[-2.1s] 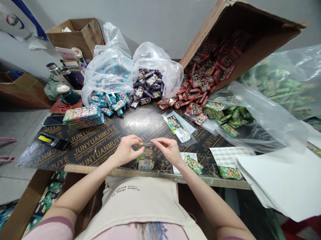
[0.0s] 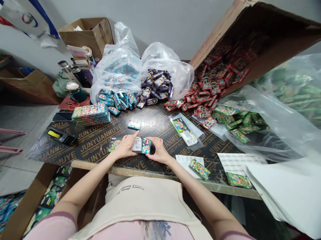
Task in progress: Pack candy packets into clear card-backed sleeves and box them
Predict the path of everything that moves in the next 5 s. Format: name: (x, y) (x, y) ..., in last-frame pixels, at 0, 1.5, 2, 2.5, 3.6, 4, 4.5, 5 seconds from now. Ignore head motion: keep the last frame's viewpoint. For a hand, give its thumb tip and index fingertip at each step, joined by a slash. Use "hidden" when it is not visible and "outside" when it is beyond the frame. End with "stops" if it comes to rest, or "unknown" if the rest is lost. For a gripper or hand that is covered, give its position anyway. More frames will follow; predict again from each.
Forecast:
purple candy packet: hidden (151, 101) (140, 130) (148, 137) (142, 142) hidden hidden hidden
left hand: (136, 154)/(139, 131) (137, 153)/(141, 139) (138, 127)/(140, 129) (141, 141)/(138, 131) (135, 152)/(136, 129) (138, 152)/(140, 132) (138, 154)/(143, 135) (137, 155)/(141, 136)
right hand: (147, 154)/(145, 139) (151, 107)/(150, 100) (147, 127)/(144, 127) (149, 145)/(149, 129) (143, 153)/(147, 131) (165, 114)/(171, 108) (172, 108)/(172, 108) (169, 108)/(171, 107)

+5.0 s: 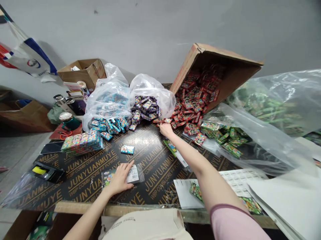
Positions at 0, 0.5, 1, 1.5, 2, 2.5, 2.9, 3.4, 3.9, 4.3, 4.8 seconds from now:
clear card-backed sleeve: (122, 176) (121, 176) (114, 173) (118, 170) (122, 173) (118, 174) (120, 179) (119, 183) (121, 183) (123, 184) (118, 184)
red candy packet: (161, 122) (146, 140) (145, 158) (134, 166) hidden hidden hidden hidden hidden hidden hidden
red candy packet: hidden (139, 125) (139, 125) (139, 125) (136, 129) (140, 165) (144, 173) (149, 164) (165, 135) stops
green candy packet: hidden hidden hidden hidden hidden hidden hidden hidden (212, 135) (214, 144) (141, 182)
left hand: (131, 185)/(134, 161) (131, 185)/(134, 161) (126, 180)/(126, 156) (127, 178)/(126, 152) (133, 179)/(132, 157) (137, 163)/(138, 164) (129, 188)/(133, 162) (135, 188)/(140, 179) (133, 189)/(137, 172) (144, 178)/(141, 165) (141, 175)/(140, 172)
right hand: (159, 128)/(161, 127) (150, 139)/(149, 139) (145, 166)/(145, 149) (137, 174)/(136, 154) (135, 131)/(139, 121) (142, 174)/(140, 153) (144, 181)/(142, 165) (149, 178)/(149, 158) (206, 140)/(210, 135) (208, 150)/(214, 143) (145, 188)/(141, 166)

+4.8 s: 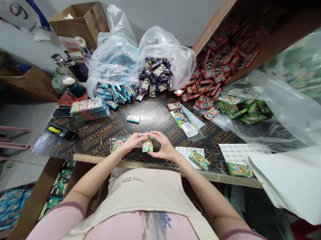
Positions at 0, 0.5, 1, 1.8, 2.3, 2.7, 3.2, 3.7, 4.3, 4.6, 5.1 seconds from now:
clear card-backed sleeve: (126, 144) (132, 139) (151, 147) (154, 147) (156, 150) (157, 150) (155, 152) (152, 152) (141, 144) (138, 142) (150, 148)
green candy packet: (147, 145) (146, 135) hidden hidden hidden hidden hidden hidden hidden hidden hidden
left hand: (147, 139)/(147, 137) (139, 144)/(138, 125) (148, 128)/(150, 129) (154, 131)/(152, 130) (155, 134)/(159, 134) (155, 135)/(159, 135) (156, 136)/(156, 137) (156, 136)/(153, 137) (138, 143)/(144, 133) (141, 156)/(149, 147) (150, 135)/(151, 131)
right hand: (150, 149)/(148, 131) (148, 142)/(151, 124) (159, 126)/(162, 125) (160, 130)/(161, 130) (183, 145)/(183, 144) (184, 147)/(183, 149) (184, 133)/(186, 133) (153, 133)/(156, 125) (179, 146)/(180, 145) (177, 148)/(177, 150) (182, 146)/(183, 147)

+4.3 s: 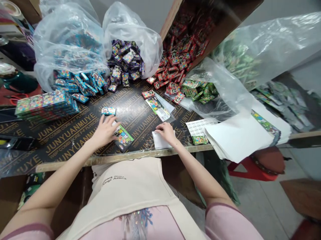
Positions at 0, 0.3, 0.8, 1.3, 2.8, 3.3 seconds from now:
clear card-backed sleeve: (119, 135) (116, 134) (128, 137) (123, 138) (121, 138) (21, 117)
left hand: (117, 135)/(122, 124) (122, 147)/(129, 136) (127, 124)/(128, 120) (125, 125)/(125, 123) (123, 134)/(122, 130) (52, 121)/(52, 107)
right hand: (156, 130)/(157, 129) (155, 133)/(155, 134) (158, 130)/(159, 131) (131, 120)/(135, 115) (123, 116)/(125, 113) (130, 118)/(130, 117)

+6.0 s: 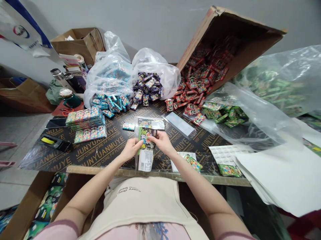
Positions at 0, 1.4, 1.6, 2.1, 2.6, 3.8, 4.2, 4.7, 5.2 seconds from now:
blue candy packet: (129, 127) (129, 127) (129, 127) (129, 127) (126, 126) (140, 149) (140, 144) (140, 148) hidden
clear card-backed sleeve: (146, 149) (149, 155) (150, 155) (148, 154) (119, 151) (117, 150) (118, 147) (121, 147) (128, 142)
left hand: (145, 141)/(142, 146) (150, 148)/(149, 144) (149, 144)/(148, 144) (144, 143)/(145, 144) (111, 142)/(111, 141) (127, 158)/(130, 138) (127, 157)/(134, 142) (131, 157)/(136, 138) (135, 151)/(140, 133)
right hand: (147, 137)/(147, 136) (158, 141)/(155, 140) (155, 142)/(155, 141) (157, 141)/(153, 137) (128, 131)/(126, 124) (141, 157)/(139, 142) (141, 152)/(140, 138) (142, 155)/(138, 142) (145, 123)/(144, 118)

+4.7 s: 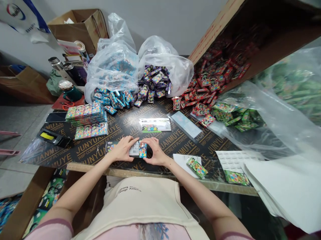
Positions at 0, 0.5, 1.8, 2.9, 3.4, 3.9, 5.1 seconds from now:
clear card-backed sleeve: (123, 148) (130, 143) (130, 145) (131, 148) (118, 141) (120, 144) (134, 151)
red candy packet: (207, 121) (207, 121) (207, 121) (147, 158) (135, 158) (145, 155) hidden
left hand: (133, 158)/(139, 138) (138, 151)/(144, 133) (140, 153)/(143, 131) (141, 154)/(144, 132) (129, 143)/(123, 123) (133, 148)/(128, 126) (147, 156)/(153, 142)
right hand: (144, 157)/(141, 143) (150, 123)/(149, 116) (154, 152)/(151, 137) (168, 138)/(165, 138) (135, 171)/(135, 146) (147, 161)/(144, 145) (234, 175)/(243, 169)

